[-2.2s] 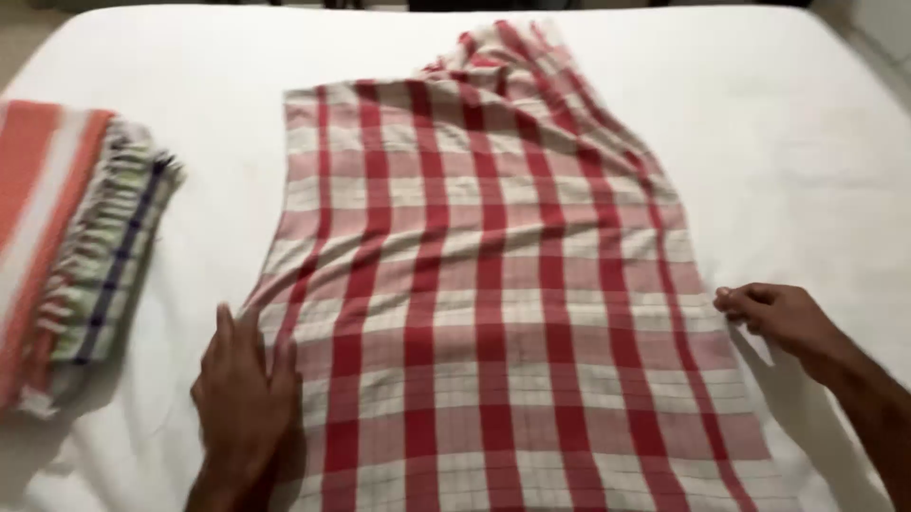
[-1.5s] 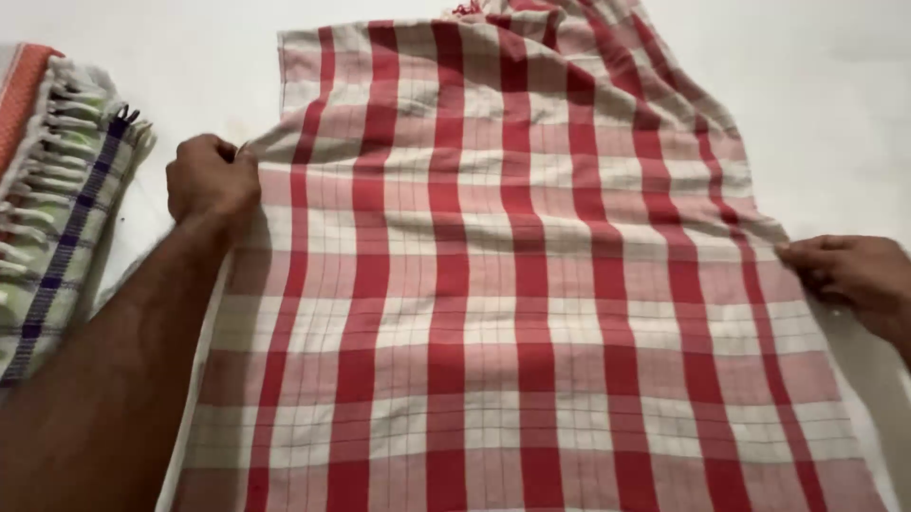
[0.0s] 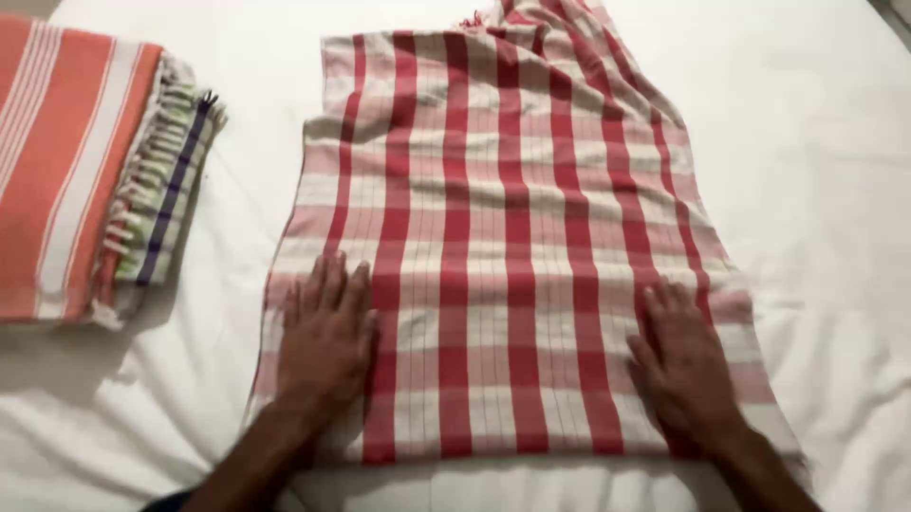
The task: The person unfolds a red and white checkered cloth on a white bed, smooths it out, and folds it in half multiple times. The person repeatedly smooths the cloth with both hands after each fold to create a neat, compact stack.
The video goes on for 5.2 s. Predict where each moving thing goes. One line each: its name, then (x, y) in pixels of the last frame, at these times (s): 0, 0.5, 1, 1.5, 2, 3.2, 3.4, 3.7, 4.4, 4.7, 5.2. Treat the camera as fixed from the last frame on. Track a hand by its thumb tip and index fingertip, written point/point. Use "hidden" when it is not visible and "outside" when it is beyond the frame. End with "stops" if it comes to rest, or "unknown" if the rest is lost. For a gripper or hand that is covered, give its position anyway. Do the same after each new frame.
left hand: (362, 307)/(346, 262) (346, 304)/(313, 264) (452, 353)/(441, 292) (465, 331)/(452, 276) (453, 324)/(426, 265) (382, 331)/(349, 284) (360, 327)/(318, 283) (337, 324)/(285, 285) (339, 354)/(292, 319) (315, 354)/(270, 322) (356, 367)/(332, 333)
right hand: (646, 341)/(658, 295) (667, 325)/(702, 291) (578, 354)/(582, 314) (545, 341)/(565, 288) (553, 332)/(583, 283) (521, 359)/(545, 305) (537, 357)/(563, 306) (546, 355)/(579, 305) (546, 366)/(579, 316) (557, 363)/(591, 317) (562, 350)/(603, 314)

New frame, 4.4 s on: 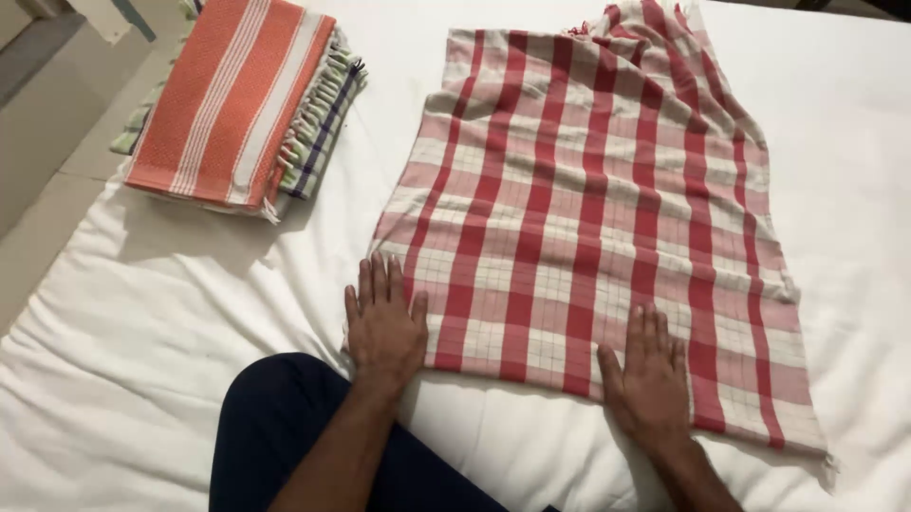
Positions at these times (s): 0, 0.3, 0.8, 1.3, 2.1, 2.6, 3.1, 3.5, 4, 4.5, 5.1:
left hand: (424, 294)/(390, 257) (404, 289)/(373, 256) (438, 306)/(424, 272) (542, 354)/(535, 301) (531, 330)/(505, 278) (542, 322)/(531, 273) (516, 294)/(487, 249) (532, 311)/(524, 259) (509, 272)/(482, 228) (566, 309)/(563, 258) (548, 291)/(529, 238)
right hand: (603, 345)/(641, 309) (612, 346)/(653, 314) (620, 334)/(665, 312) (568, 358)/(589, 315) (629, 347)/(674, 317) (604, 334)/(641, 297) (642, 325)/(683, 298) (616, 326)/(650, 288) (659, 317)/(702, 292) (610, 319)/(630, 273) (679, 313)/(723, 285)

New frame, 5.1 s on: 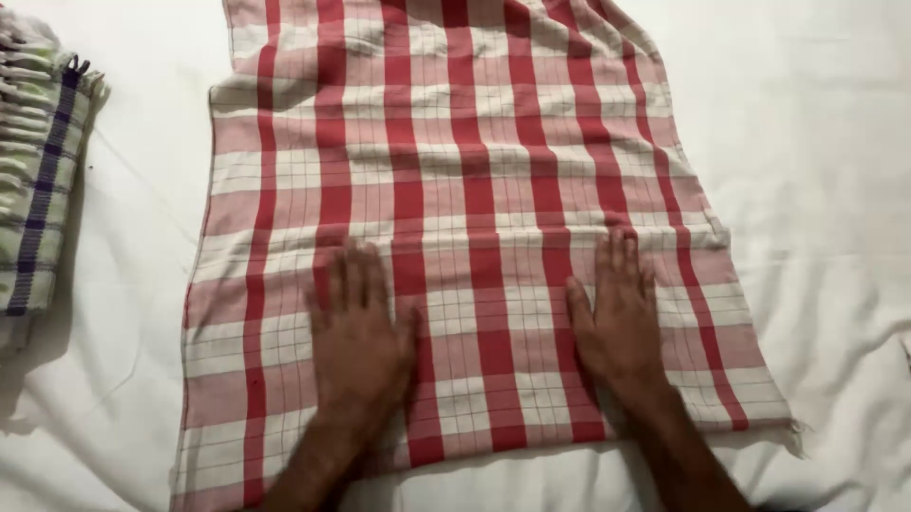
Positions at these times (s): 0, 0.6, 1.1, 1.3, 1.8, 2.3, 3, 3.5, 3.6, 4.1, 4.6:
left hand: (420, 306)/(378, 247) (486, 356)/(465, 296) (516, 366)/(494, 303) (530, 388)/(520, 325) (534, 395)/(522, 331) (534, 395)/(522, 331) (426, 301)/(396, 242) (334, 272)/(281, 232) (291, 262)/(233, 234) (207, 266)/(143, 245) (222, 280)/(209, 299)
right hand: (569, 282)/(606, 235) (521, 328)/(546, 276) (539, 341)/(558, 284) (551, 346)/(573, 291) (633, 312)/(663, 270) (683, 298)/(703, 257) (651, 257)/(675, 214) (665, 253)/(693, 216) (674, 252)/(703, 219) (698, 249)/(710, 223) (689, 222)/(692, 234)

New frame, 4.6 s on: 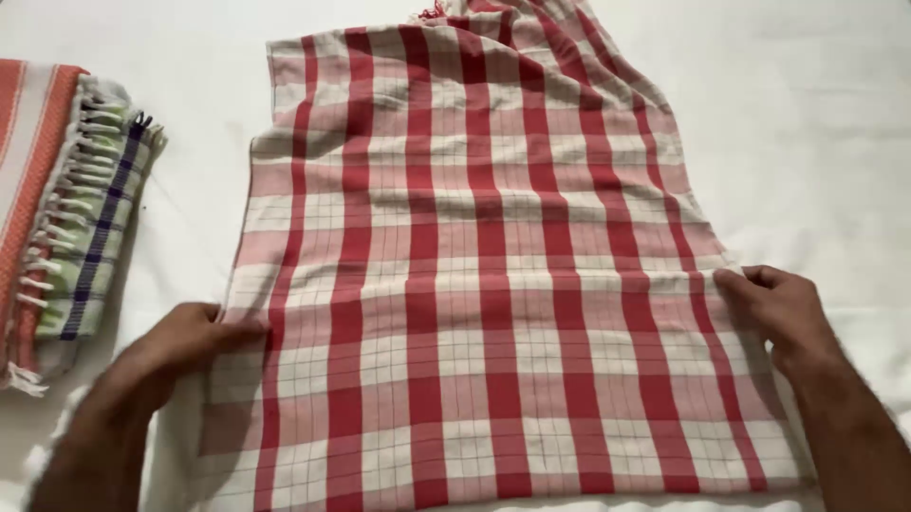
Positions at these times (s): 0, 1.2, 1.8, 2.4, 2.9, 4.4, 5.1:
red and white checkered cloth: (477, 270) (481, 243) (472, 273) (461, 268) (460, 262) stops
left hand: (259, 320)/(244, 337) (156, 467)/(163, 413) (186, 453)/(178, 448) (210, 280)/(199, 298) (207, 263)/(201, 275) (318, 310)/(284, 269) (328, 298)/(289, 255)

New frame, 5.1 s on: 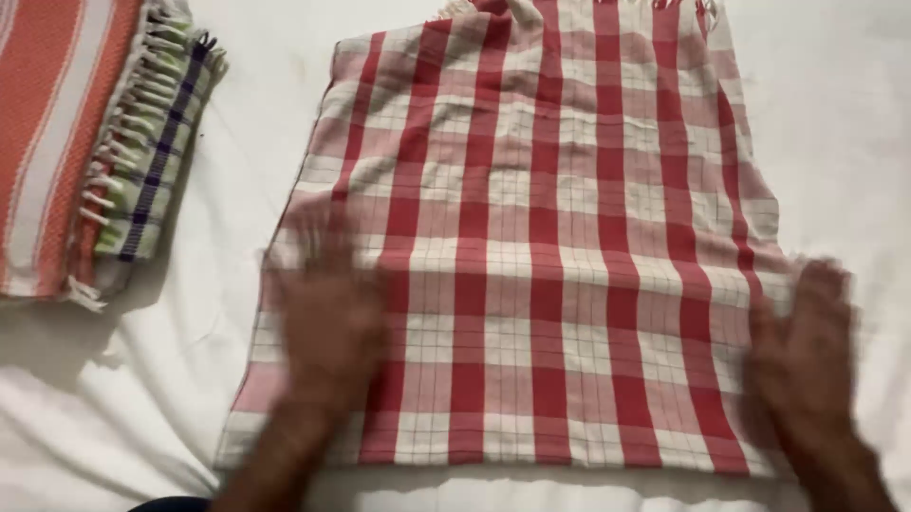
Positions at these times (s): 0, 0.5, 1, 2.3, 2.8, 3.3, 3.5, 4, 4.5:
left hand: (382, 266)/(346, 216) (470, 324)/(456, 257) (374, 271)/(340, 223) (518, 370)/(502, 306) (463, 377)/(443, 313) (361, 343)/(319, 292) (336, 332)/(296, 288) (327, 331)/(290, 285) (329, 325)/(285, 289)
right hand: (759, 313)/(799, 285) (621, 342)/(652, 281) (709, 307)/(752, 278) (549, 378)/(552, 326) (598, 367)/(627, 311) (654, 363)/(689, 313) (688, 361)/(721, 313) (735, 365)/(744, 317) (721, 345)/(754, 304)

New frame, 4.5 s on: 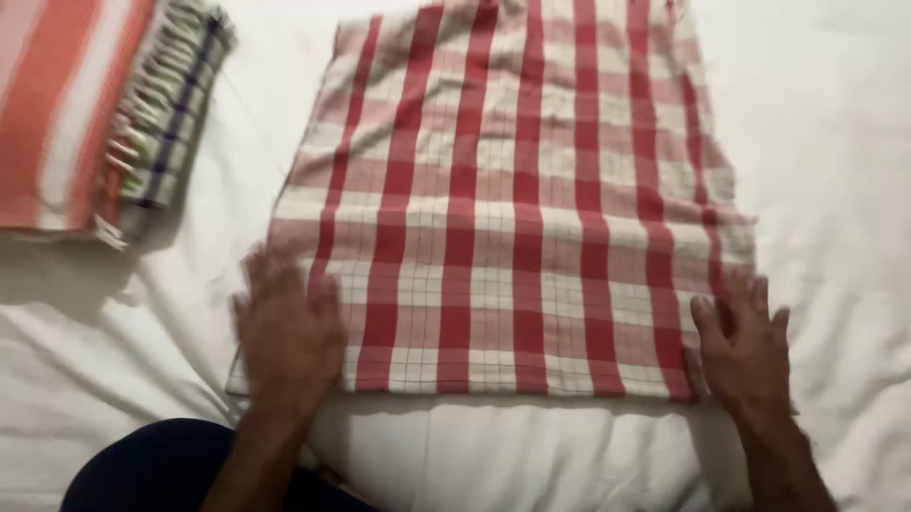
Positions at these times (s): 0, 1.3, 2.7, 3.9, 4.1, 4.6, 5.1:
left hand: (336, 285)/(296, 254) (337, 253)/(274, 230) (470, 356)/(465, 297) (475, 291)/(454, 238) (488, 306)/(459, 248) (535, 364)/(528, 301) (561, 354)/(543, 291)
right hand: (692, 308)/(723, 272) (604, 306)/(633, 258) (519, 351)/(534, 290) (588, 327)/(613, 270) (601, 318)/(636, 267) (572, 356)/(595, 301) (651, 338)/(675, 295)

